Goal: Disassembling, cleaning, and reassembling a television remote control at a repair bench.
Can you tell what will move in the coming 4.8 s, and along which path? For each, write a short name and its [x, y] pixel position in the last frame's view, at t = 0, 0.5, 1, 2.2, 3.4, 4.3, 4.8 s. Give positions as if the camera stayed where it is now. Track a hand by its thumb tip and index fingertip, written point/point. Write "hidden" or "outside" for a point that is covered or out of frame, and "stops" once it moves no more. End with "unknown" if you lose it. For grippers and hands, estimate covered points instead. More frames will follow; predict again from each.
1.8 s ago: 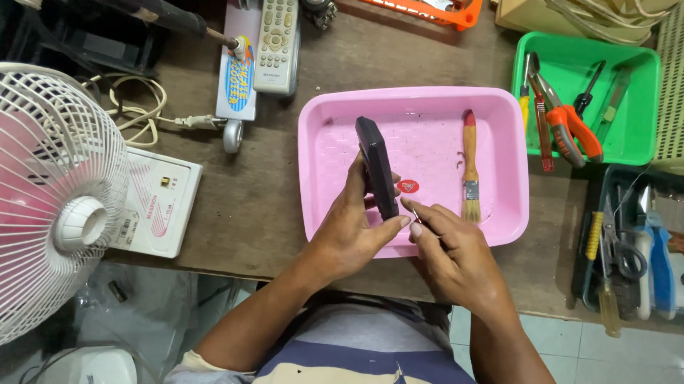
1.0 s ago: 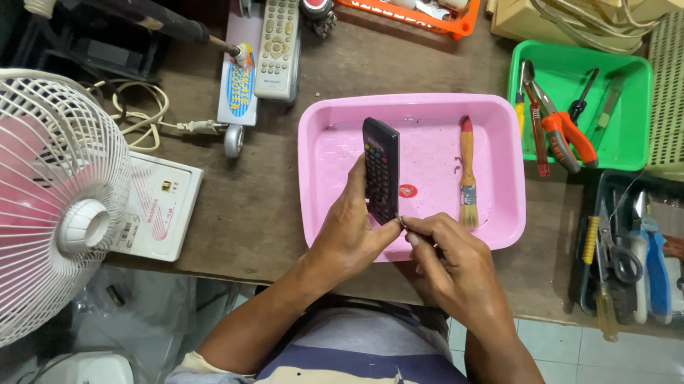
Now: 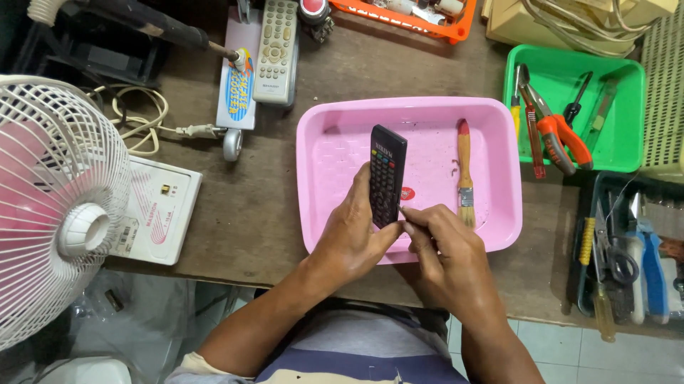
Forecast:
small red-handled screwdriver: [405, 215] [410, 216] [421, 211] [407, 211] [409, 219] [416, 224] [408, 219]
left hand: [402, 227]/[378, 161] [413, 230]/[384, 160] [406, 208]/[388, 184] [406, 212]/[385, 173] [397, 205]/[390, 167] [397, 212]/[388, 179] [395, 212]/[371, 170]
right hand: [407, 225]/[399, 213] [418, 225]/[404, 214] [429, 219]/[420, 195] [411, 220]/[401, 204] [412, 231]/[404, 206] [419, 236]/[409, 215] [412, 232]/[400, 211]

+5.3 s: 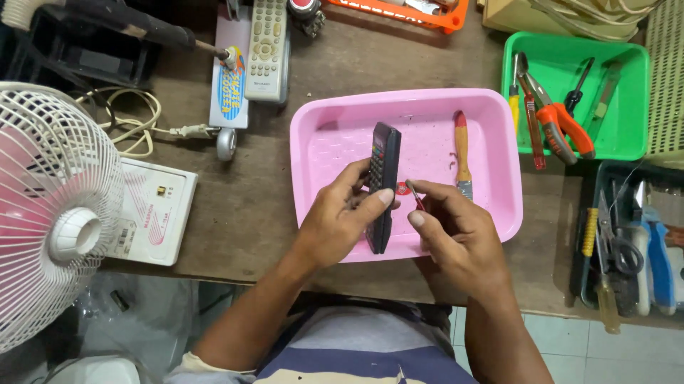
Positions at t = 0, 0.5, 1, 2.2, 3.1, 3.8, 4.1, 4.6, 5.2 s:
black TV remote control: [383, 187] [382, 181] [376, 166] [353, 161] [356, 167] [345, 157] [350, 160] [348, 156] [346, 154]
small red-handled screwdriver: [420, 204] [414, 211] [424, 212] [418, 225] [405, 231] [408, 227] [406, 225] [403, 222] hidden
left hand: [387, 197]/[388, 165] [381, 193]/[386, 159] [370, 178]/[383, 148] [365, 173]/[357, 155] [371, 183]/[362, 153] [368, 182]/[350, 148] [375, 189]/[356, 150] [389, 195]/[359, 153] [385, 189]/[355, 146]
right hand: [417, 213]/[411, 187] [384, 227]/[406, 186] [388, 229]/[420, 179] [420, 240]/[417, 200] [410, 243]/[396, 211] [417, 246]/[404, 210] [411, 242]/[402, 206] [409, 241]/[399, 200] [404, 236]/[391, 193]

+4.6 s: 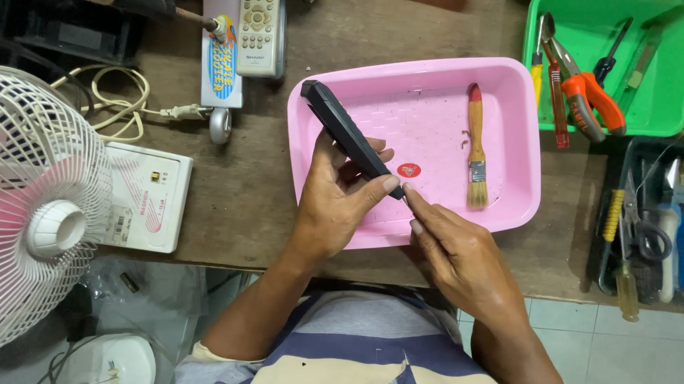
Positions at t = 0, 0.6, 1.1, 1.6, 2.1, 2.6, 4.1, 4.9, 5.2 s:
black TV remote control: [351, 139] [348, 136] [344, 134] [357, 136] [363, 136] [367, 145] [436, 124] [429, 127] [428, 129]
small red-handled screwdriver: [410, 209] hidden hidden [405, 201] [412, 201] [413, 209] [495, 115] [475, 127] [473, 129]
left hand: [395, 182]/[362, 135] [391, 175]/[359, 127] [389, 172]/[352, 124] [395, 177]/[360, 120] [395, 177]/[366, 127] [402, 196]/[372, 131] [449, 166]/[442, 86] [442, 150]/[441, 95] [438, 145]/[440, 94]
right hand: [417, 229]/[406, 186] [412, 223]/[398, 178] [406, 213]/[397, 175] [407, 213]/[403, 176] [414, 214]/[423, 209] [417, 222]/[421, 220] [451, 113]/[451, 78] [438, 127]/[439, 88] [433, 124]/[436, 86]

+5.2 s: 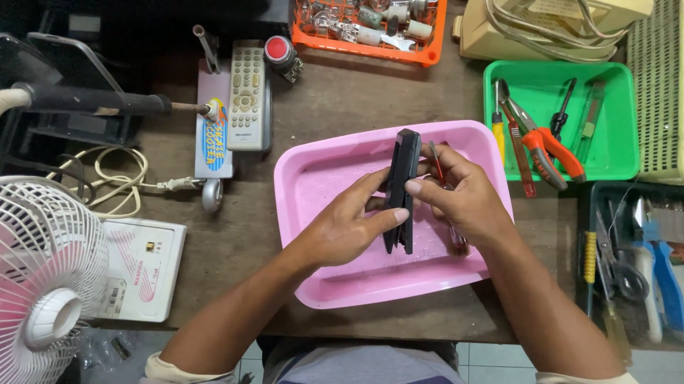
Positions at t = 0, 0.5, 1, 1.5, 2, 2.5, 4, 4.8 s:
black TV remote control: [402, 190] [401, 200] [401, 201] [400, 203] [401, 198] [410, 199] [394, 206] [395, 214]
small red-handled screwdriver: [444, 187] [442, 189] [442, 189] [443, 191] [450, 188] [459, 187] [449, 192] [448, 194]
left hand: [409, 209]/[408, 160] [407, 204]/[409, 161] [408, 205]/[415, 165] [402, 205]/[411, 169] [395, 193]/[413, 171] [398, 191]/[420, 182] [405, 215]/[401, 169] [400, 212]/[402, 182]
right hand: [407, 184]/[407, 150] [405, 191]/[408, 157] [406, 191]/[410, 159] [404, 195]/[410, 161] [418, 183]/[415, 163] [427, 182]/[429, 167] [415, 193]/[418, 166] [412, 191]/[415, 158]

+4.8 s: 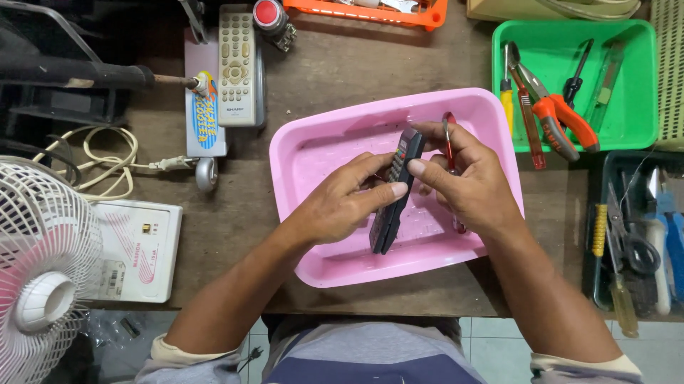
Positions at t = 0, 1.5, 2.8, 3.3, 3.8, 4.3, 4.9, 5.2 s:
black TV remote control: [397, 190] [390, 164] [373, 166] [372, 167] [373, 169] [376, 171] [378, 173] [371, 169]
small red-handled screwdriver: [452, 167] [419, 198] [398, 184] stops
left hand: [402, 187]/[404, 156] [401, 193]/[386, 138] [384, 154]/[367, 131] [381, 152]/[365, 135] [381, 154]/[365, 138] [384, 155]/[369, 137] [385, 157]/[372, 141] [386, 160]/[364, 140]
right hand: [414, 165]/[417, 130] [423, 204]/[414, 184] [404, 192]/[393, 169] [403, 193]/[393, 171] [400, 193]/[391, 171] [401, 195]/[392, 171] [402, 194]/[393, 172] [398, 190]/[392, 167]

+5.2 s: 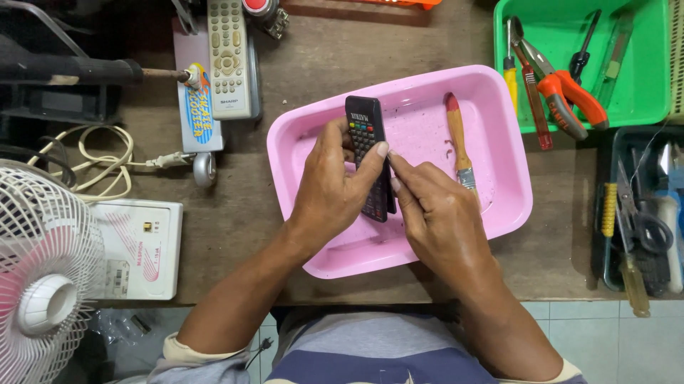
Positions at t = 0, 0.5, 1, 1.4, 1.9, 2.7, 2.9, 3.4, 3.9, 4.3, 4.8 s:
black TV remote control: [369, 158] [362, 152] [362, 151] [364, 152] [364, 154] [379, 164] [384, 170] [381, 174] [384, 178] stops
small red-handled screwdriver: [391, 171] [385, 166] [387, 164] [390, 162] [387, 163] [432, 152] [424, 152] [423, 148] stops
left hand: [383, 148]/[360, 128] [378, 144]/[352, 123] [374, 141]/[350, 121] [376, 139]/[353, 120] [374, 142]/[353, 122] [383, 151]/[373, 114] [390, 156]/[380, 106] [395, 161]/[387, 115] [395, 163]/[390, 119] [396, 161]/[391, 111] [386, 163]/[382, 109]
right hand: [397, 178]/[390, 155] [389, 173]/[383, 148] [392, 168]/[379, 149] [397, 171]/[388, 161] [394, 169]/[384, 168] [406, 139]/[398, 127] [394, 143]/[387, 127] [396, 151]/[391, 131] [399, 153]/[397, 132] [396, 156]/[397, 131] [395, 154]/[391, 131]

